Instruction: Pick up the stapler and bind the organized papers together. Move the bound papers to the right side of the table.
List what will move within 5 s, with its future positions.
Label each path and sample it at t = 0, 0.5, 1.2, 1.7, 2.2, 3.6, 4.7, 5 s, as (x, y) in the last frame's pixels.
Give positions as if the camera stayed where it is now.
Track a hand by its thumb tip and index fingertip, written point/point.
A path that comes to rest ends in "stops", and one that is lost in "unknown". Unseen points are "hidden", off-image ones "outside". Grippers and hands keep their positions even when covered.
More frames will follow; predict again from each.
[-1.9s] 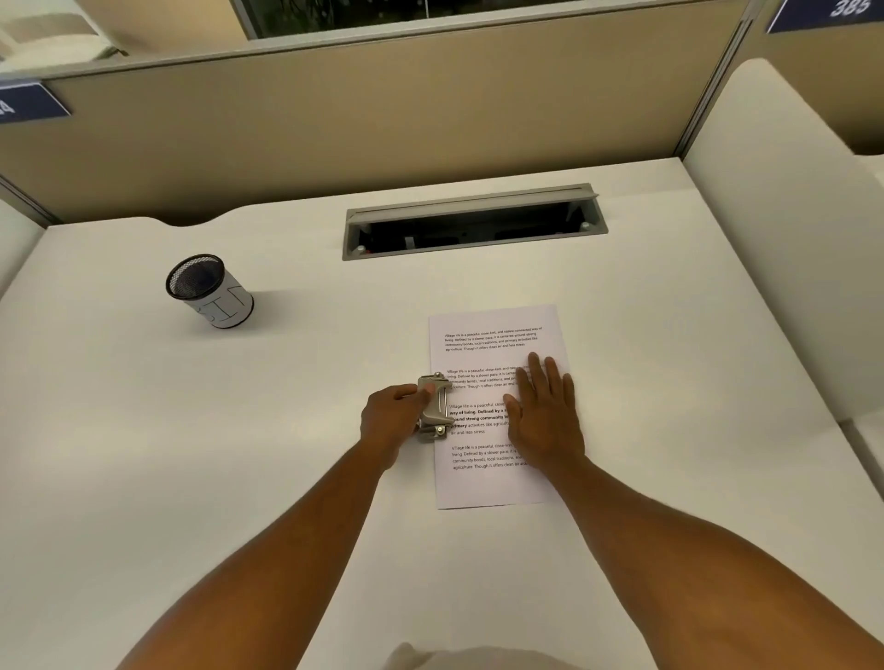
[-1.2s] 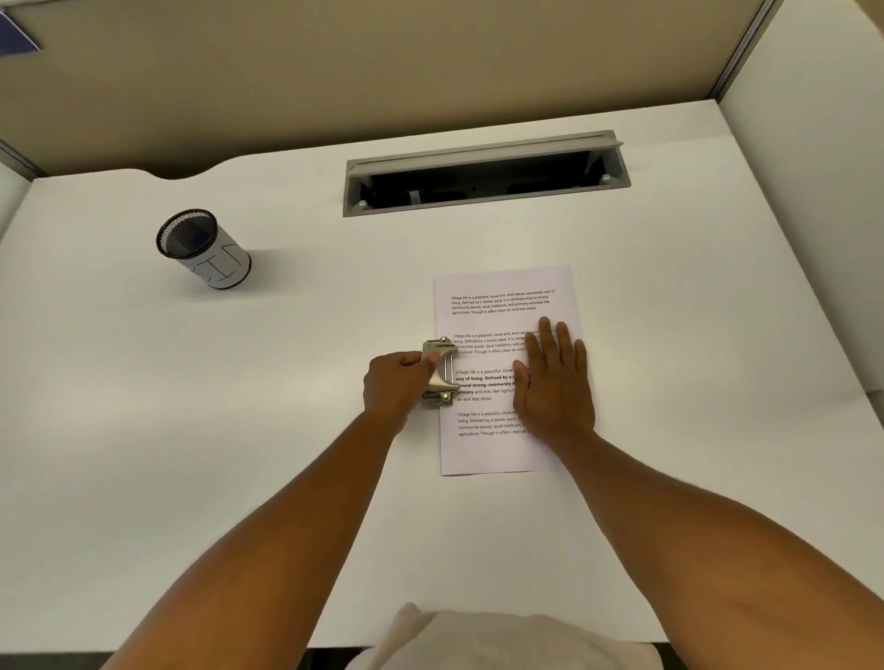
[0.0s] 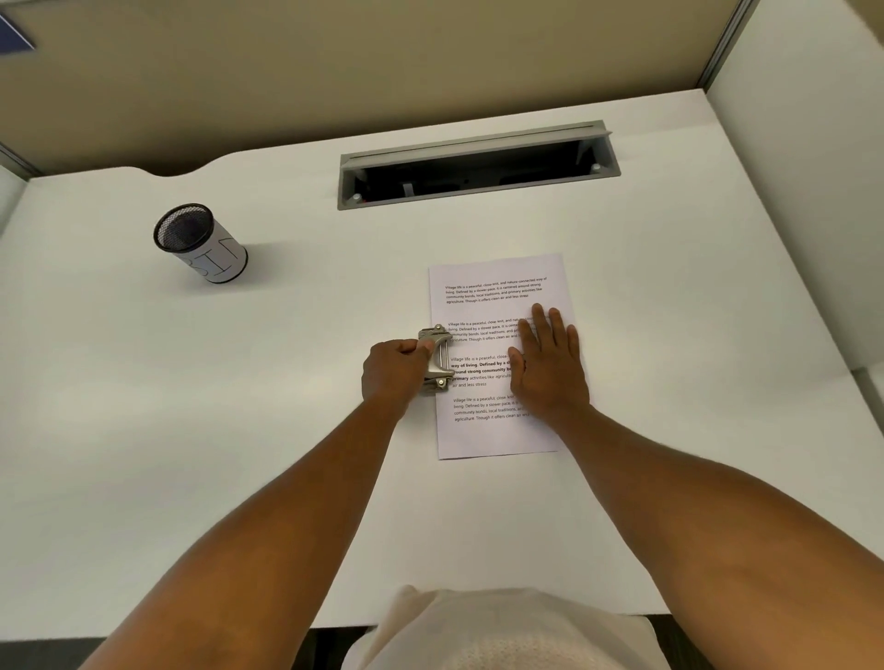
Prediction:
printed white paper sheets: (501, 355) (501, 355) (501, 355) (510, 356) (534, 359) (557, 304) (567, 297) (582, 298)
left hand: (428, 340)/(424, 361) (430, 338)/(423, 371) (456, 387)/(407, 388) (472, 404)/(421, 404) (488, 396)/(489, 406) (493, 332)/(493, 331) (495, 277)/(498, 287) (510, 285)/(514, 287)
right hand: (517, 350)/(526, 319) (518, 349)/(528, 319) (532, 373)/(543, 346) (539, 390)/(550, 360) (567, 393)/(578, 367) (642, 332)/(639, 315) (663, 305)/(660, 292) (679, 300)/(669, 283)

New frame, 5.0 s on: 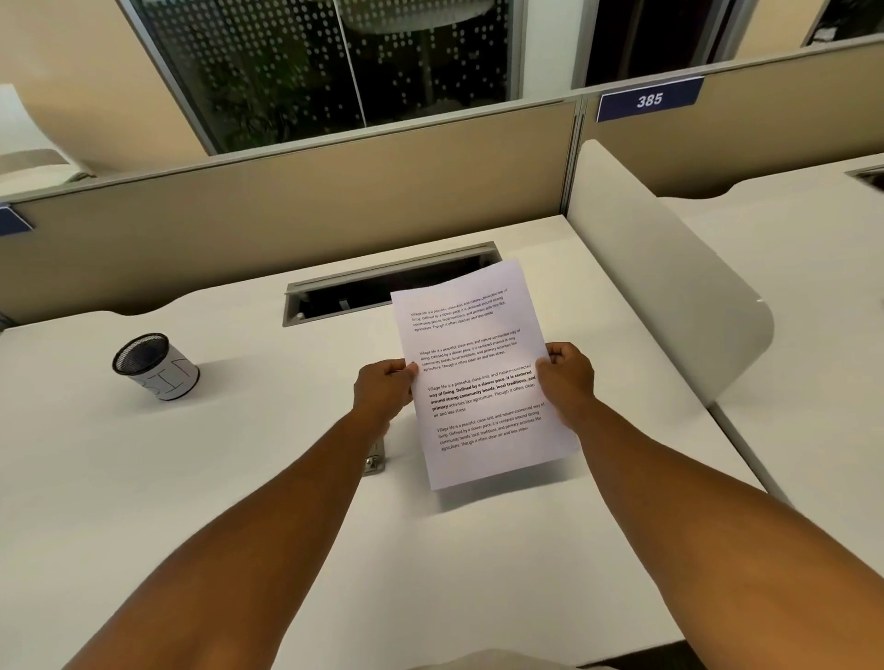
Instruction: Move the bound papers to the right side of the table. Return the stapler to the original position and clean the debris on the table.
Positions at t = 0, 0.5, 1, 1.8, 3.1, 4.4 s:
printed white paper sheets: (479, 373) (515, 364) (552, 331) (566, 331) (571, 331) (574, 328)
left hand: (413, 368)/(416, 368) (458, 346)/(457, 346) (506, 315)/(504, 319) (534, 332)/(511, 310) (518, 353)/(492, 319) (366, 394)/(344, 373)
right hand: (546, 363)/(538, 351) (578, 343)/(563, 333) (620, 311)/(610, 298) (610, 313)/(619, 304) (572, 328)/(587, 318) (452, 371)/(466, 346)

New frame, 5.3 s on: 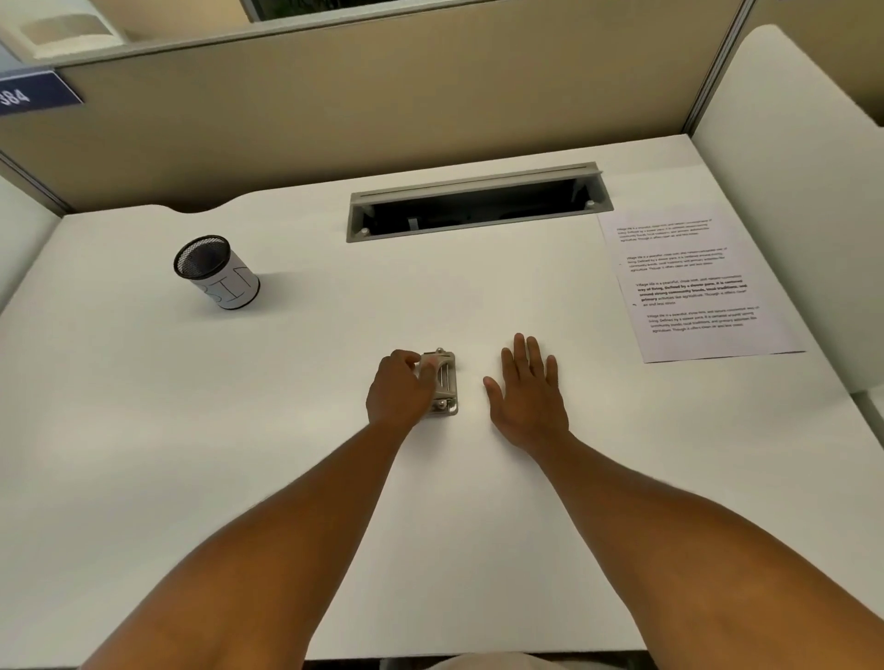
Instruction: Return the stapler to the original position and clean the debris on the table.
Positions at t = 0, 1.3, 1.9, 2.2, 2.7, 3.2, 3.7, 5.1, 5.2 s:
metal hole punch: (438, 383) (318, 370) (285, 387) stops
left hand: (430, 356)/(418, 358) (293, 345)/(294, 364) (258, 361)/(260, 381) (258, 364)/(259, 381) (327, 365)/(325, 365) (433, 403)/(424, 398) (449, 414)/(438, 396) (423, 399)/(425, 403) (412, 400)/(419, 402)
right hand: (492, 378)/(509, 347) (486, 381)/(507, 349) (483, 381)/(505, 349) (483, 382)/(505, 350) (474, 374)/(481, 362) (449, 362)/(449, 356) (455, 358)/(447, 362) (457, 360)/(457, 365) (469, 355)/(463, 364)

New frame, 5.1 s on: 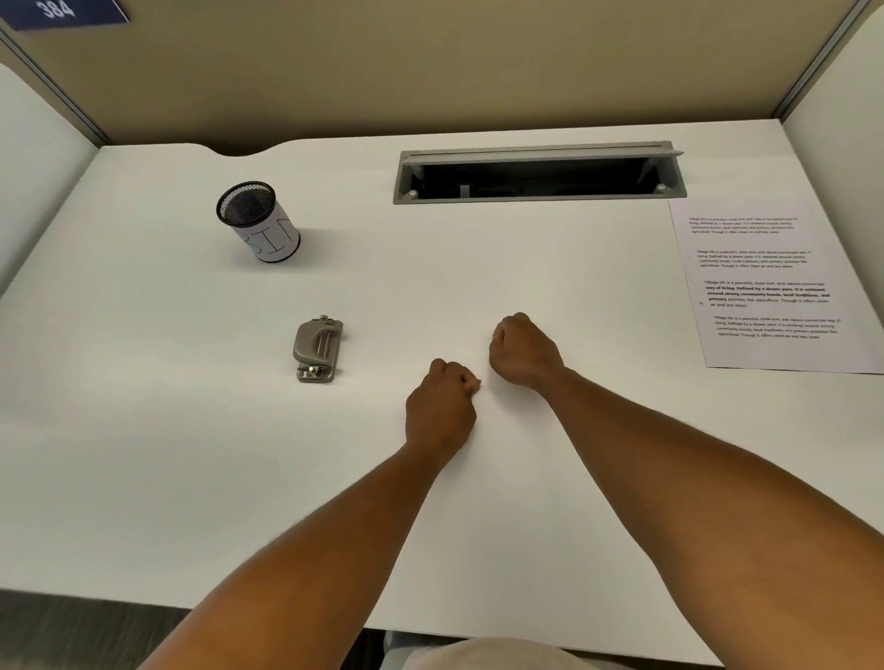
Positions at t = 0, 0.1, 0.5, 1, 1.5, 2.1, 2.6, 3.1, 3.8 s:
left hand: (466, 379)/(466, 382) (453, 378)/(460, 381) (438, 369)/(447, 369) (399, 332)/(408, 334) (306, 261)/(312, 267) (230, 218)/(235, 225) (216, 190)/(223, 197) (229, 188)/(227, 191) (234, 184)/(232, 201)
right hand: (504, 341)/(502, 346) (519, 337)/(511, 346) (517, 340)/(503, 342) (461, 339)/(450, 341) (362, 278)/(361, 280) (271, 222)/(264, 224) (243, 182)/(237, 187) (245, 191)/(246, 193) (252, 180)/(255, 187)

